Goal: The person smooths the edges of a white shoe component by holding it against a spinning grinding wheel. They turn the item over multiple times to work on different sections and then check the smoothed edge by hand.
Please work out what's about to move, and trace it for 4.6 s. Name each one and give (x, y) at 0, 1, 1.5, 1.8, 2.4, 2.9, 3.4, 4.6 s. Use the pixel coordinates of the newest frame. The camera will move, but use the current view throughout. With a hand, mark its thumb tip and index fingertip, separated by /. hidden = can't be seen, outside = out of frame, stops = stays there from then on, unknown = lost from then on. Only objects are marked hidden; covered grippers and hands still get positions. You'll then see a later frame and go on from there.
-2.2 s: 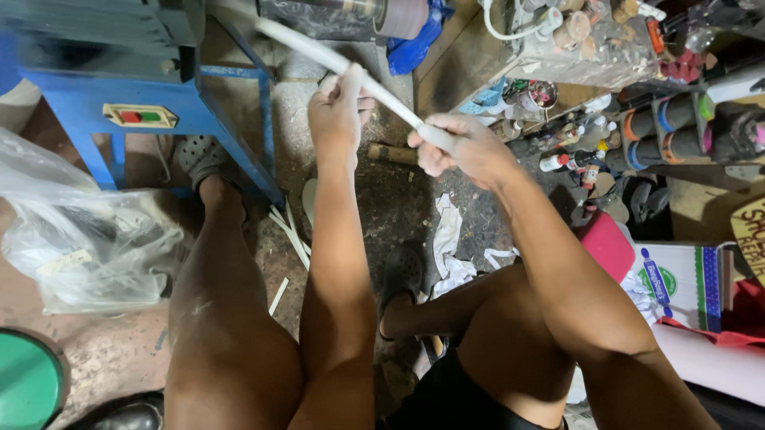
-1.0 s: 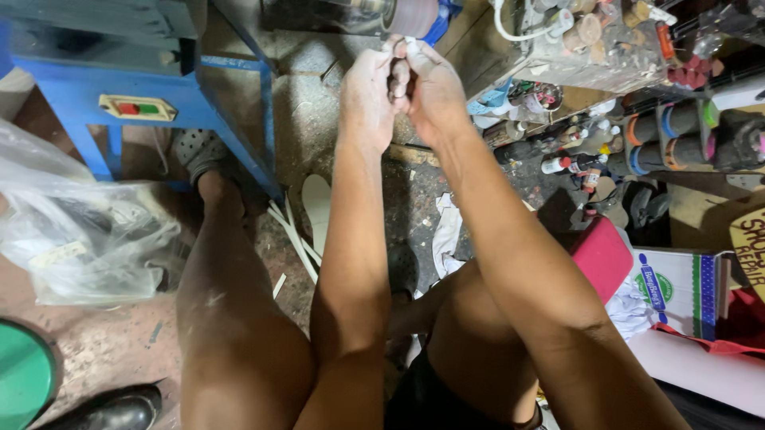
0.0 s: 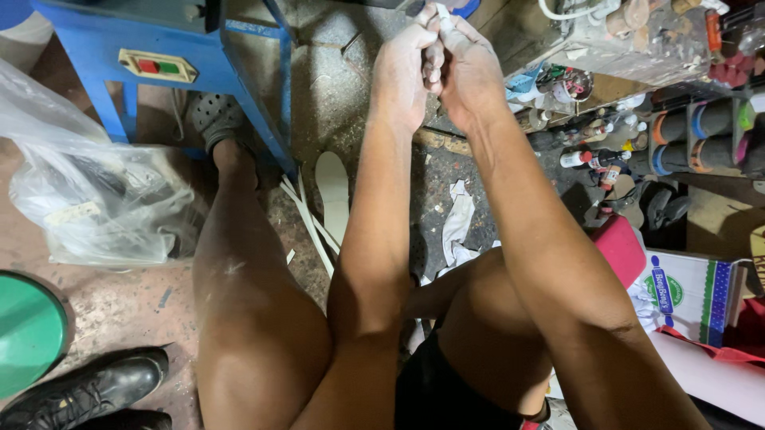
long white rubber strip: (442, 12) (444, 35) (445, 45) (448, 54) (433, 59) (435, 31) (440, 38) (450, 75)
left hand: (430, 30)/(443, 17) (430, 30)/(440, 32) (432, 35)/(442, 36) (432, 33)/(447, 25) (423, 33)/(444, 28) (399, 15)/(435, 34) (414, 13)/(437, 42) (416, 15)/(428, 30)
right hand: (444, 22)/(432, 25) (452, 57)/(438, 69) (451, 75)/(441, 89) (456, 87)/(446, 102) (427, 81)/(419, 92) (433, 43)/(418, 57) (441, 47)/(425, 62) (453, 96)/(438, 112)

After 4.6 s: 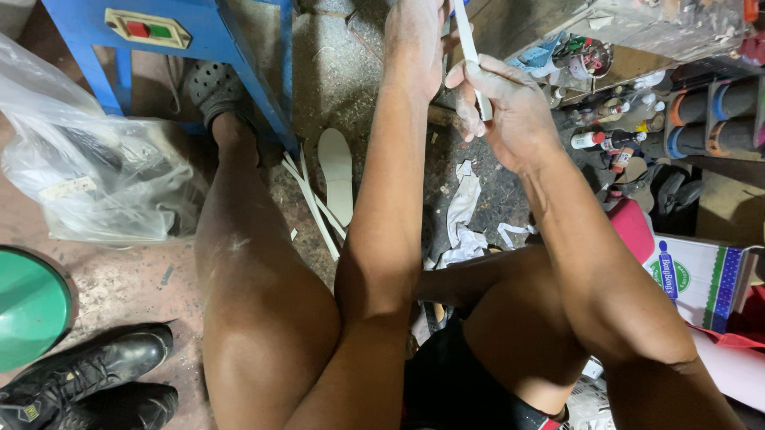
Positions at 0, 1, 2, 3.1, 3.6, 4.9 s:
long white rubber strip: (467, 42) (455, 42) (455, 33) (460, 24) (460, 20) (457, 39)
left hand: outside outside/(448, 11) outside outside outside unknown
right hand: (470, 65)/(453, 84) (452, 58)/(441, 78) (452, 42)/(442, 60) (455, 32)/(438, 41) (455, 22)/(440, 36) (458, 71)/(444, 82)

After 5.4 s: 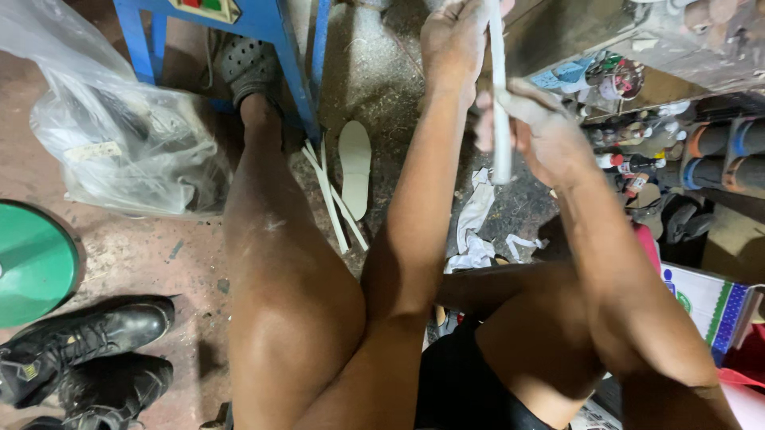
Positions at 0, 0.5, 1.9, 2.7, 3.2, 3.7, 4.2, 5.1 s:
long white rubber strip: (497, 54) (507, 47) (508, 47) (505, 50) (506, 55) (505, 62) (502, 66) (488, 26)
left hand: outside outside/(506, 17) outside/(499, 7) outside/(507, 16) outside/(509, 17) outside/(506, 19) (492, 14)/(499, 27) (491, 32)/(489, 40)
right hand: (503, 89)/(488, 99) (502, 44)/(491, 57) (503, 47)/(491, 61) (503, 49)/(493, 62) (506, 70)/(493, 83) (504, 84)/(492, 97) (510, 103)/(499, 117) (511, 71)/(493, 84)

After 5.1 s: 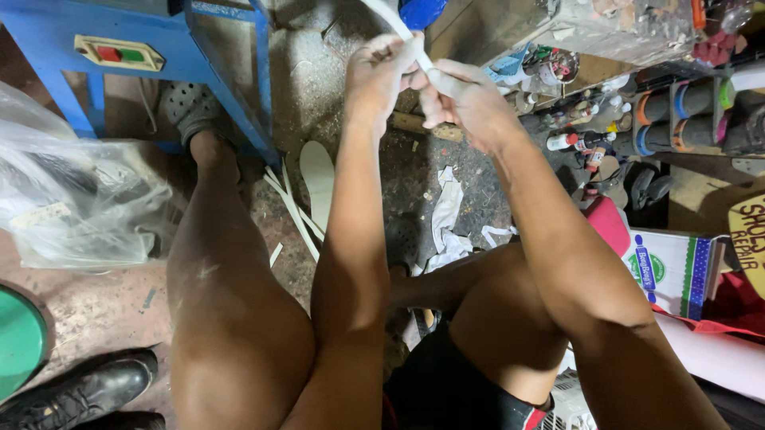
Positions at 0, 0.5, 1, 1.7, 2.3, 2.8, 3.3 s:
long white rubber strip: (403, 32) (381, 17) (340, 27) (336, 8) (390, 3) (402, 11) (361, 24)
left hand: (409, 37)/(409, 44) (401, 25)/(406, 32) (391, 19)/(390, 14) outside/(390, 6) (389, 5)/(387, 7) (394, 12)/(397, 21) (406, 8)/(405, 25)
right hand: (432, 72)/(418, 87) (420, 49)/(408, 61) (425, 19)/(422, 24) (423, 1)/(419, 9) (422, 26)/(416, 29) (421, 6)/(412, 14) (425, 14)/(420, 24)

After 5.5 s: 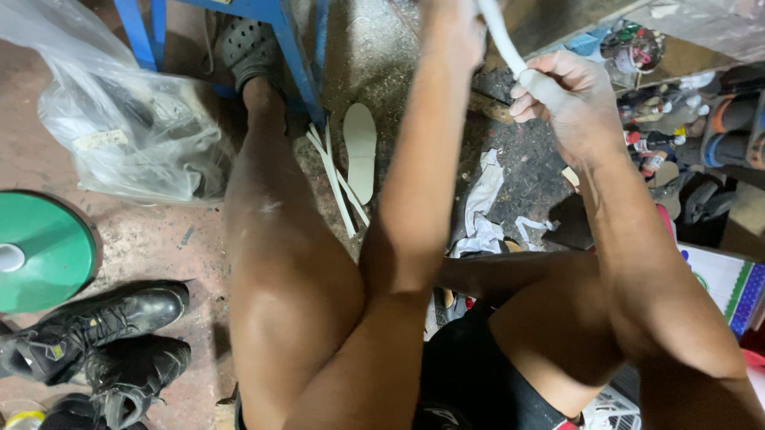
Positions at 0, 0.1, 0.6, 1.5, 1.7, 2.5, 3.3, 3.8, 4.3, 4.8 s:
long white rubber strip: (494, 24) (488, 28) outside hidden hidden outside outside outside outside outside
right hand: (526, 78)/(523, 76) (535, 78)/(532, 76) outside unknown

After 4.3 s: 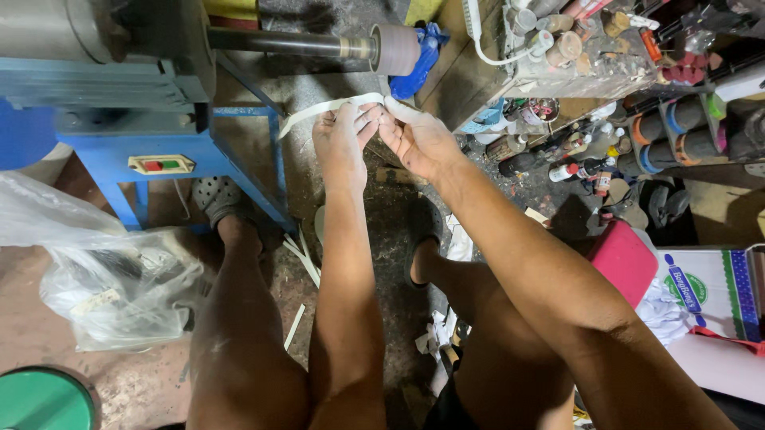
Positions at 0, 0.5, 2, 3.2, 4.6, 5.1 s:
long white rubber strip: (329, 105) (347, 90) (359, 86) (356, 84) (357, 79) (362, 79)
left hand: (349, 102)/(354, 100) (361, 96)/(363, 100) (368, 87)/(331, 73) (367, 86)/(341, 73) (364, 80)/(336, 63) (368, 84)/(337, 65)
right hand: (392, 99)/(384, 101) (399, 94)/(393, 95) (405, 87)/(400, 89) (402, 87)/(398, 91) (396, 83)/(396, 88) (396, 85)/(394, 89)

